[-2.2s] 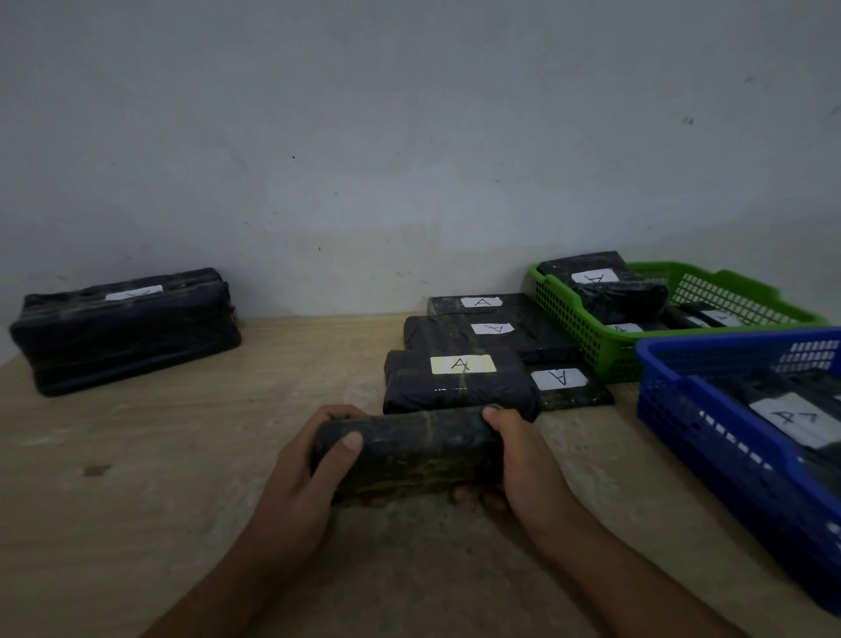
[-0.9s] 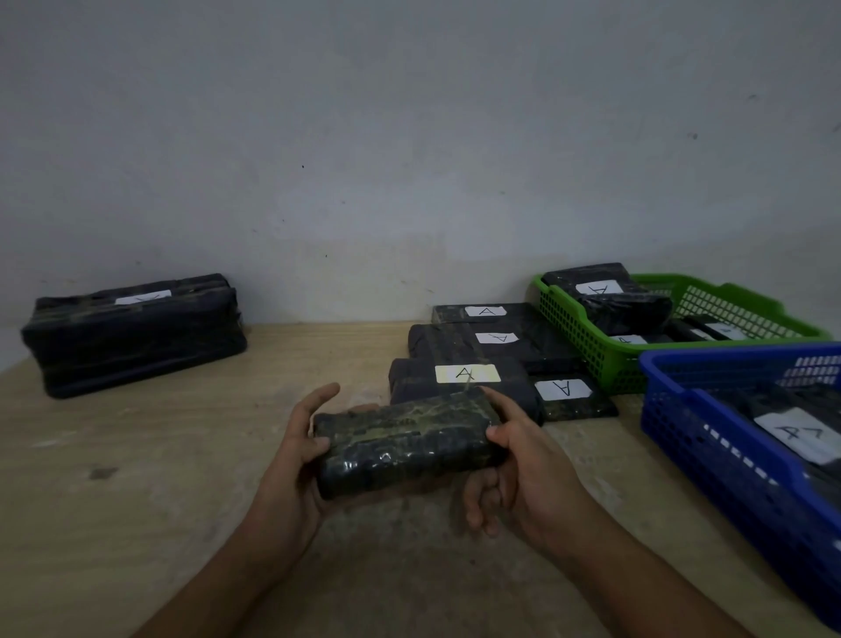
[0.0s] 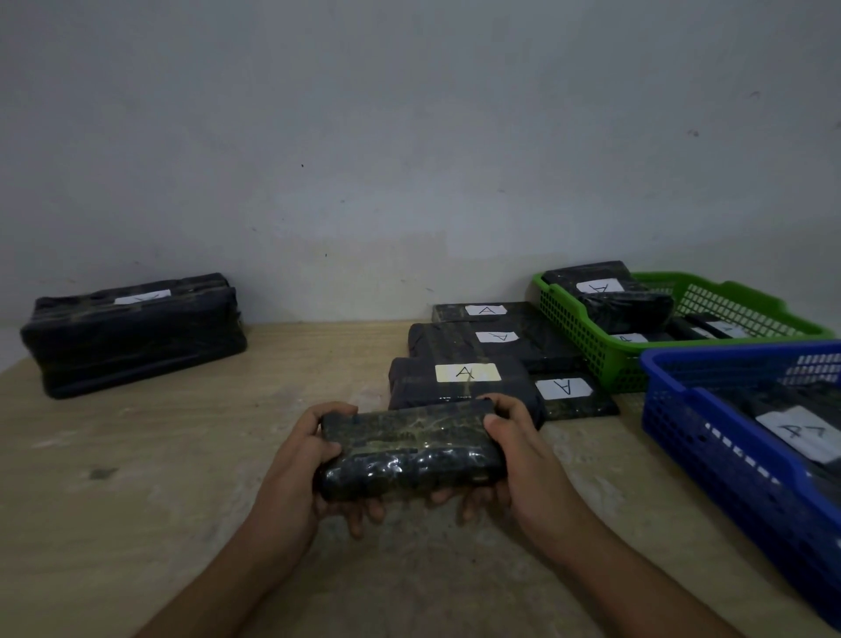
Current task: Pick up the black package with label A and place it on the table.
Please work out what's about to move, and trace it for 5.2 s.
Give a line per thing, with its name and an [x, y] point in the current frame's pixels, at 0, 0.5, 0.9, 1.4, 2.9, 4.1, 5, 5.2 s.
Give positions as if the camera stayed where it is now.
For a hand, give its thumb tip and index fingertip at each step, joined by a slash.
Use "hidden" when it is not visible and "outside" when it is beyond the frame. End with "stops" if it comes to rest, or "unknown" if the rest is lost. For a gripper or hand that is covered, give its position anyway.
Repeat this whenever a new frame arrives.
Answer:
small black package with yellow A label: [410, 450] [408, 429] [406, 432] [397, 429] [396, 456] [452, 440] [410, 413] [408, 418]
left hand: [334, 447]/[359, 418] [352, 421]/[363, 398] [340, 420]/[359, 425] [359, 424]/[355, 407] [396, 493]/[374, 403] [423, 501]/[423, 437] [418, 497]/[397, 398] [414, 496]/[396, 397]
right hand: [477, 418]/[465, 405] [482, 401]/[461, 390] [483, 440]/[452, 418] [462, 444]/[451, 407] [434, 488]/[399, 431] [526, 399]/[495, 370] [430, 481]/[429, 394] [427, 482]/[422, 404]

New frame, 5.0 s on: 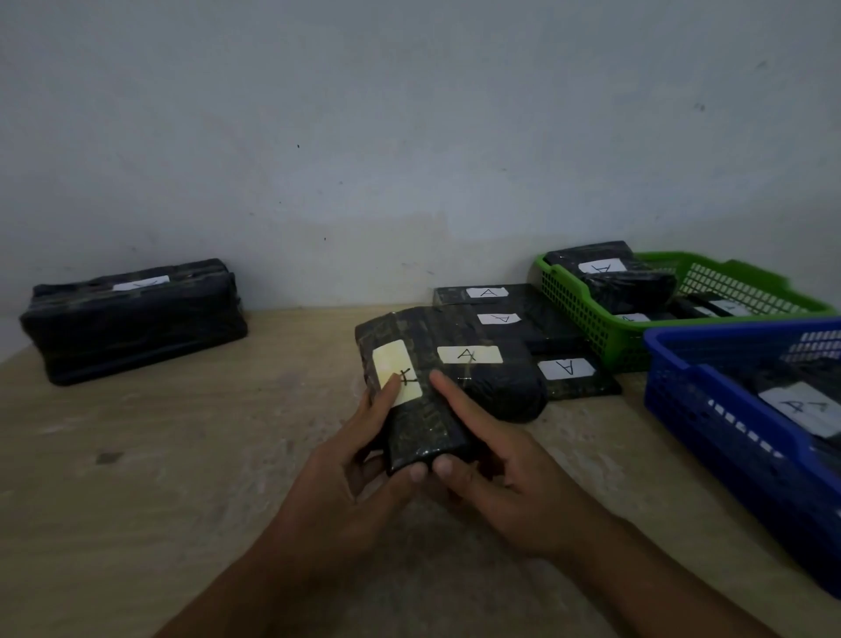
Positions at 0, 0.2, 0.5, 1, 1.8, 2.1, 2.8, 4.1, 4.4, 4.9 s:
small black package with yellow A label: [414, 392] [413, 398] [416, 402] [434, 388] [525, 444] [611, 451] [617, 423] hidden hidden hidden
large black package with white A label: [135, 320] [135, 320] [135, 320] [135, 320] [135, 320] [135, 320] [135, 320] [135, 320] outside outside
left hand: [424, 475]/[401, 378] [420, 473]/[400, 377] [424, 469]/[402, 378] [395, 423]/[320, 338] [520, 547]/[489, 431] [580, 516]/[560, 426] [562, 469]/[546, 412] [45, 337]/outside [45, 329]/[33, 330] outside/[24, 409]
right hand: [436, 459]/[433, 373] [432, 460]/[426, 384] [430, 475]/[426, 389] [461, 443]/[477, 401] [537, 430]/[562, 371] [625, 434]/[655, 405] [625, 473]/[639, 416] [189, 302]/[247, 297] [197, 285]/[225, 305] [260, 352]/[280, 358]

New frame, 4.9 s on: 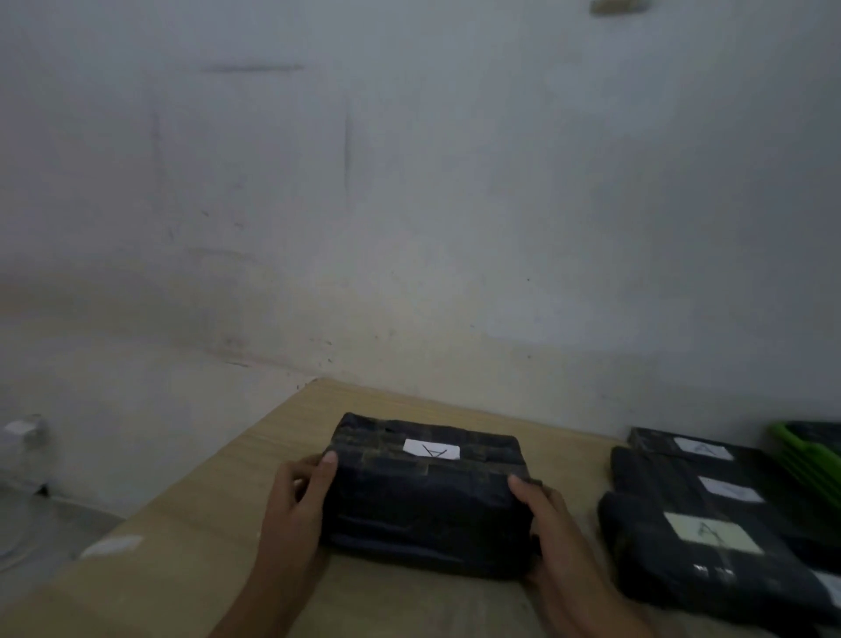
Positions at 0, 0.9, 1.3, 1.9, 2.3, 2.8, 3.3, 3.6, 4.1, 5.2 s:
large black package with white A label: [428, 493] [497, 586] [501, 598] [523, 545] [511, 561] [529, 548] [537, 539] [547, 548] [556, 553] [523, 556]
left hand: [330, 447]/[334, 473] [355, 482]/[383, 482] [359, 482]/[386, 480] [385, 514]/[396, 470] [397, 536]/[398, 490] [382, 511]/[387, 481] [438, 569]/[427, 506] [505, 590]/[453, 524] [487, 590]/[464, 503] [404, 518]/[352, 435]
right hand: [504, 476]/[507, 481] [566, 550]/[549, 493] [589, 502]/[545, 500] [608, 517]/[571, 497] [580, 521]/[543, 504] [574, 529]/[564, 490] [538, 550]/[567, 471] [522, 594]/[571, 480] [517, 604]/[558, 484] [591, 508]/[570, 479]

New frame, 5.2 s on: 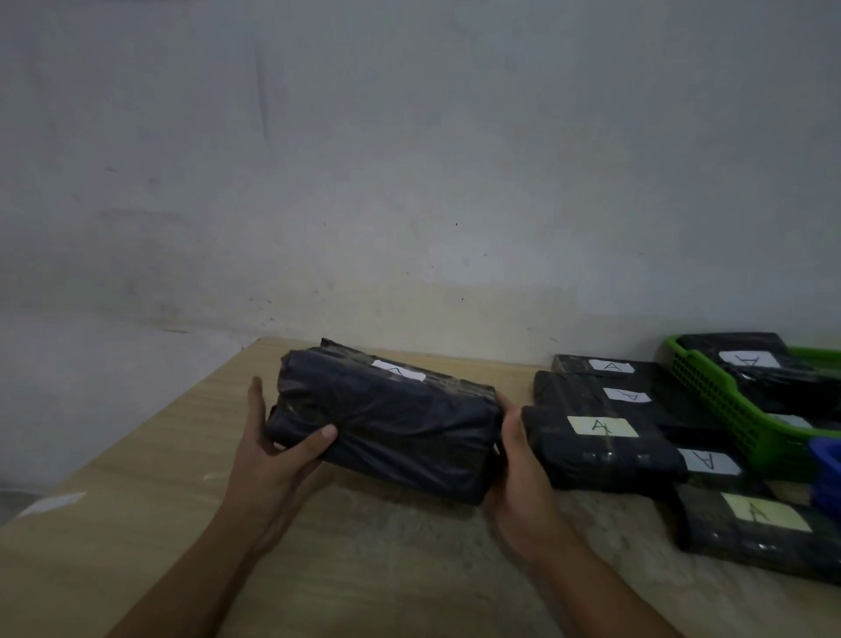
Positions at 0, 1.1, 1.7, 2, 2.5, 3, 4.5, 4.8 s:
large black package with white A label: [388, 421] [403, 415] [398, 395] [399, 427] [390, 426] [365, 408] [426, 415] [455, 391]
left hand: [331, 436]/[282, 373] [330, 438]/[337, 426] [300, 425]/[301, 388] [309, 435]/[318, 395] [273, 408]/[304, 392] [286, 419]/[260, 372] [404, 449]/[407, 420] [432, 423]/[434, 390]
right hand: [487, 407]/[480, 391] [476, 438]/[485, 389] [479, 436]/[483, 390] [508, 416]/[477, 433] [479, 432]/[463, 429] [439, 444]/[466, 381] [441, 447]/[456, 411] [440, 461]/[493, 402]

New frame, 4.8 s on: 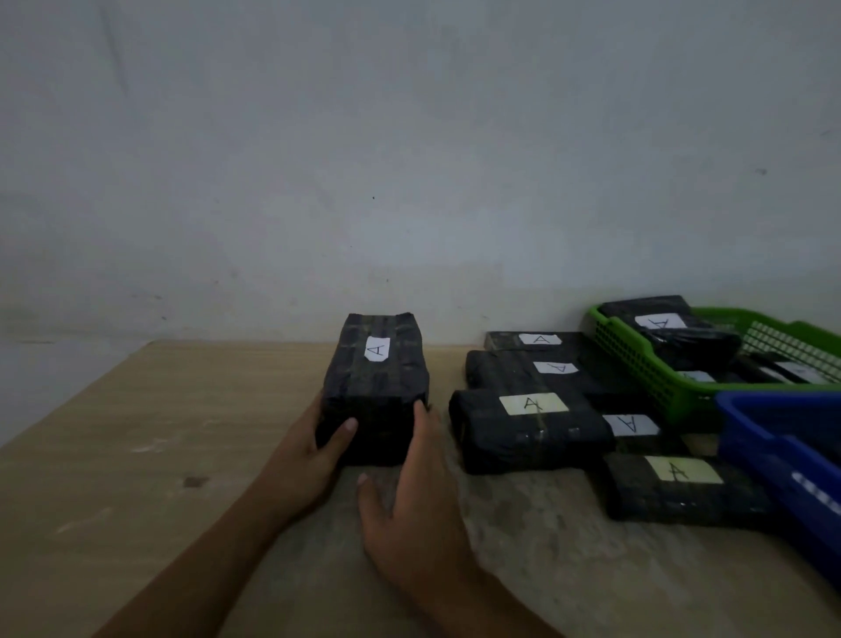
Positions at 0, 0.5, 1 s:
large black package with white A label: [376, 384] [416, 361] [414, 356]
left hand: [354, 423]/[354, 385] [398, 392]/[394, 363] [395, 388]/[387, 365]
right hand: [360, 468]/[417, 393] [374, 440]/[416, 394] [381, 442]/[404, 412]

